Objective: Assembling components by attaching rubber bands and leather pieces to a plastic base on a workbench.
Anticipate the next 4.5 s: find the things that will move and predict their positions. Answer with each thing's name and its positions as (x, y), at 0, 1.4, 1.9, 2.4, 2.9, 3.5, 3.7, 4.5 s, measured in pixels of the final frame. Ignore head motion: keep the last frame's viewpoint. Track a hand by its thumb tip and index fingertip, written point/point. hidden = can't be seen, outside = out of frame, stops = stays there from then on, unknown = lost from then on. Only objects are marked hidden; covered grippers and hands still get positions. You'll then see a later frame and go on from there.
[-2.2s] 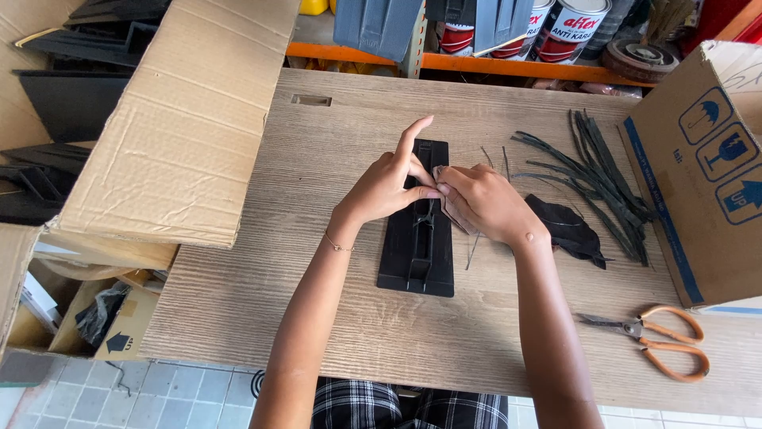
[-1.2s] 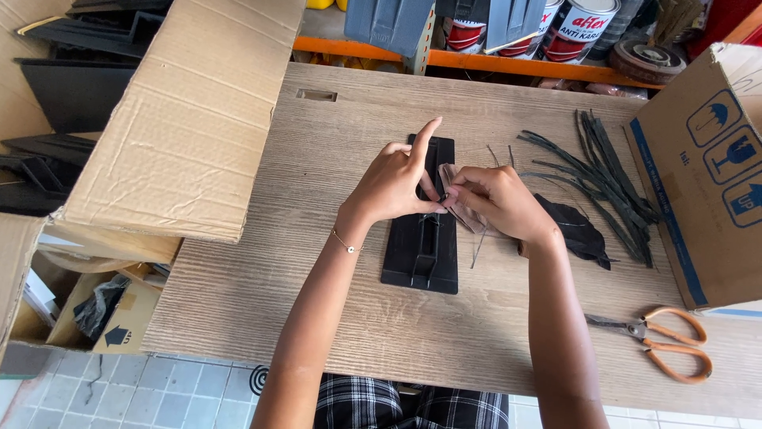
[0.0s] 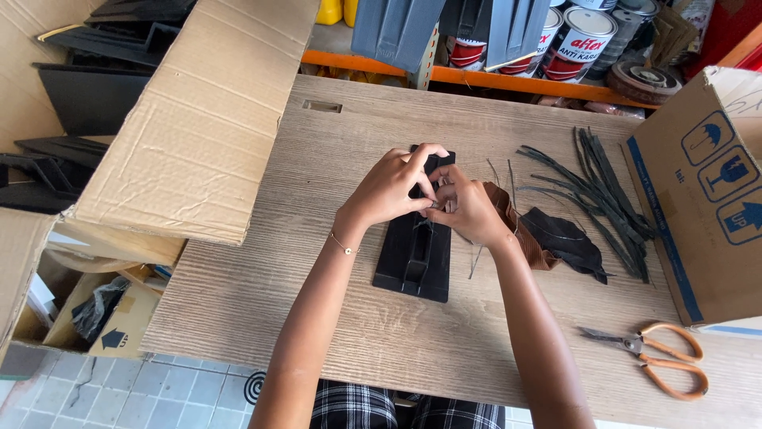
black plastic trowel base: (416, 226) (434, 231) (426, 233) (425, 234) (426, 246) stops
short dark rubber strip: (429, 210) (441, 224) (430, 225) (432, 234) (433, 240) (435, 241) (435, 243) (431, 237)
left hand: (426, 206)/(445, 154) (437, 222)/(434, 180) (427, 230)/(427, 218) (430, 233)/(429, 227) (435, 242)/(432, 232) (431, 246)/(431, 238) (434, 250)/(431, 244) (427, 240)/(404, 232)
right hand: (426, 215)/(432, 180) (452, 227)/(461, 229) (439, 226)/(437, 223) (441, 234)/(439, 231) (441, 242)/(440, 239) (446, 235)/(443, 237) (444, 237)/(439, 238) (437, 238)/(458, 249)

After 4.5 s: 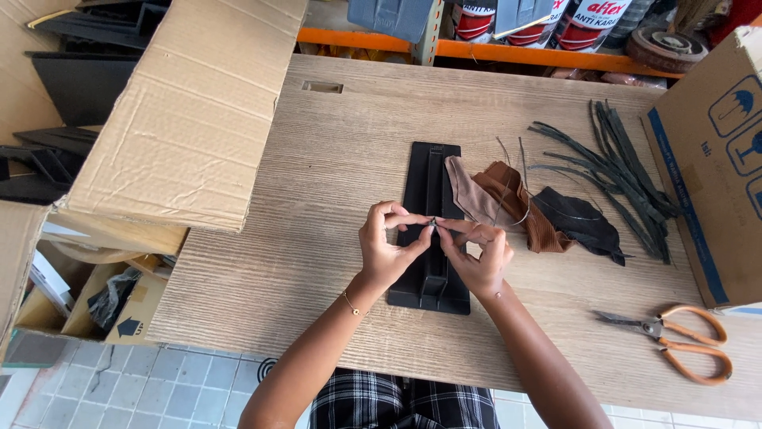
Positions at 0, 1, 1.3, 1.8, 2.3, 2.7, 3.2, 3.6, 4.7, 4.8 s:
short dark rubber strip: (433, 222) (435, 220) (438, 227) (438, 235) (429, 238) (433, 243) (441, 247) (437, 245) (438, 239) (438, 238)
left hand: (430, 225)/(405, 217) (431, 225)/(402, 197) (433, 230)/(407, 199) (429, 232)/(416, 219) (422, 230)/(412, 225) (429, 240)/(418, 236) (434, 243)/(426, 247) (432, 243)/(413, 241) (438, 245)/(410, 206) (440, 246)/(412, 203)
right hand: (440, 223)/(462, 233) (440, 224)/(440, 220) (442, 226)/(441, 220) (449, 229)/(446, 246) (431, 242)/(425, 246) (424, 248)/(432, 252) (432, 242)/(427, 231) (440, 254)/(442, 234) (448, 233)/(474, 256) (448, 236)/(473, 261)

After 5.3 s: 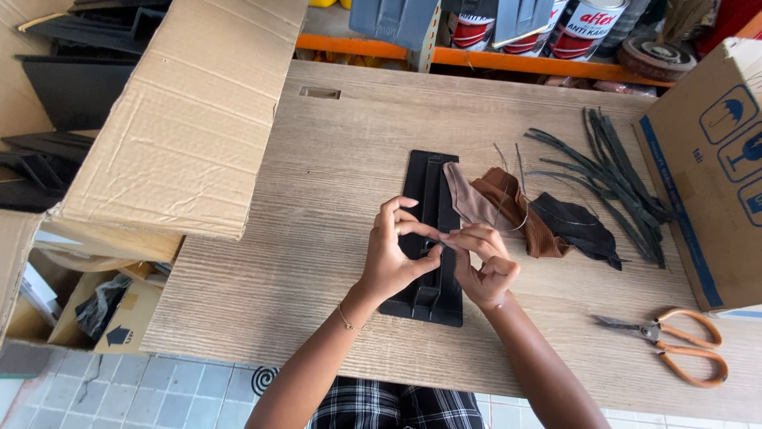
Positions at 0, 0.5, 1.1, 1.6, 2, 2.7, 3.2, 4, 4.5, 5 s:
short dark rubber strip: (438, 242) (437, 235) (433, 230) (435, 225) (433, 223) (438, 227) (437, 232) (434, 231) (441, 229) (434, 233)
left hand: (438, 250)/(418, 208) (432, 240)/(406, 213) (426, 232)/(403, 215) (433, 231)/(403, 214) (428, 229)/(398, 216) (435, 231)/(395, 229) (434, 240)/(399, 220) (429, 235)/(396, 213) (439, 235)/(405, 210) (430, 241)/(408, 223)
right hand: (443, 239)/(469, 262) (436, 234)/(482, 245) (432, 239)/(437, 240) (436, 224)/(462, 252) (436, 225)/(453, 250) (441, 222)/(467, 245) (441, 233)/(474, 238) (441, 230)/(467, 241) (442, 231)/(467, 238) (442, 234)/(449, 227)

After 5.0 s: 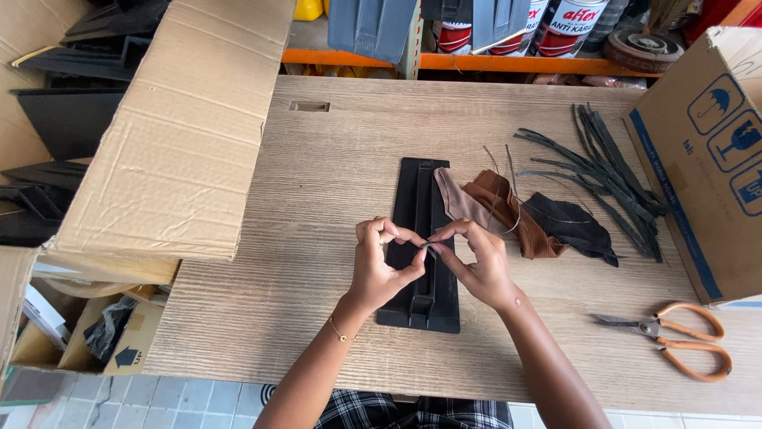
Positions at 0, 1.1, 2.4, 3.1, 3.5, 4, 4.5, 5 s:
short dark rubber strip: (426, 245) (432, 255) (429, 268) (429, 257) (421, 248) (423, 251) (420, 256) (425, 260)
left hand: (423, 254)/(400, 238) (431, 265)/(414, 248) (429, 261)/(416, 268) (429, 250)/(404, 252) (414, 240)/(402, 253) (415, 242)/(406, 249) (419, 245)/(410, 260) (422, 251)/(411, 265)
right hand: (435, 246)/(441, 239) (438, 248)/(439, 251) (414, 263)/(410, 235) (431, 271)/(426, 257) (422, 255)/(422, 251) (422, 264)/(422, 262) (416, 258)/(428, 260) (422, 262)/(418, 248)

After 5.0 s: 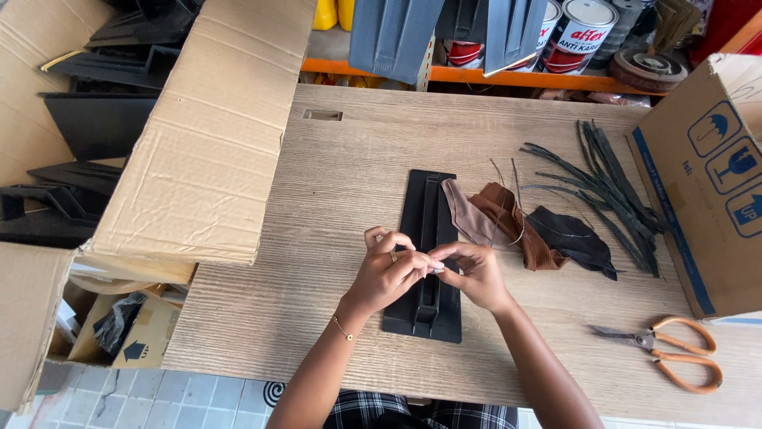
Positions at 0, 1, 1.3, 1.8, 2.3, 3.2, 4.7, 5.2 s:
left hand: (432, 261)/(421, 275) (434, 267)/(414, 281) (435, 271)/(420, 286) (431, 256)/(410, 270) (434, 258)/(416, 247) (435, 258)/(425, 248) (439, 261)/(443, 264) (439, 264)/(442, 268)
right hand: (431, 271)/(427, 257) (438, 262)/(450, 236) (436, 268)/(439, 246) (446, 249)/(473, 254) (445, 249)/(475, 256) (449, 257)/(443, 256) (452, 268)/(464, 269) (452, 272)/(464, 271)

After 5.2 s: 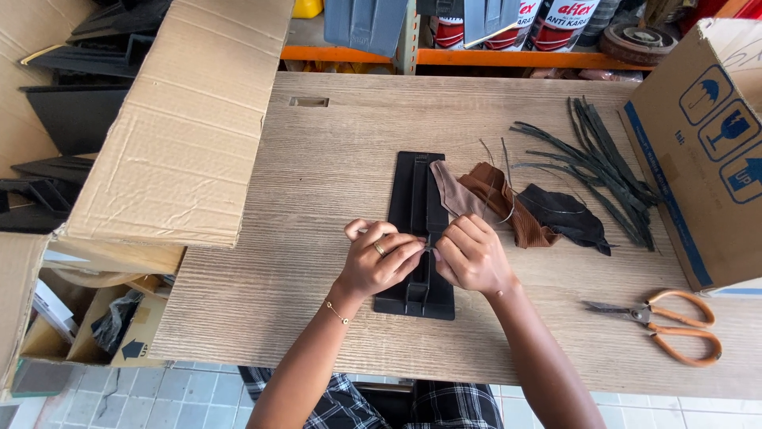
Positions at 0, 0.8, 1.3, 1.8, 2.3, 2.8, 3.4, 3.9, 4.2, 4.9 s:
left hand: (419, 243)/(422, 247) (418, 244)/(419, 249) (410, 239)/(414, 239) (410, 236)/(412, 233) (411, 239)/(415, 238) (420, 250)/(418, 248) (409, 238)/(413, 239) (414, 247)/(416, 246) stops
right hand: (434, 251)/(448, 251) (431, 252)/(440, 251) (429, 243)/(440, 270) (414, 255)/(409, 241) (429, 235)/(423, 238) (428, 235)/(428, 239) (411, 258)/(424, 245) (408, 258)/(408, 236) (409, 255)/(412, 243) (414, 257)/(417, 251)

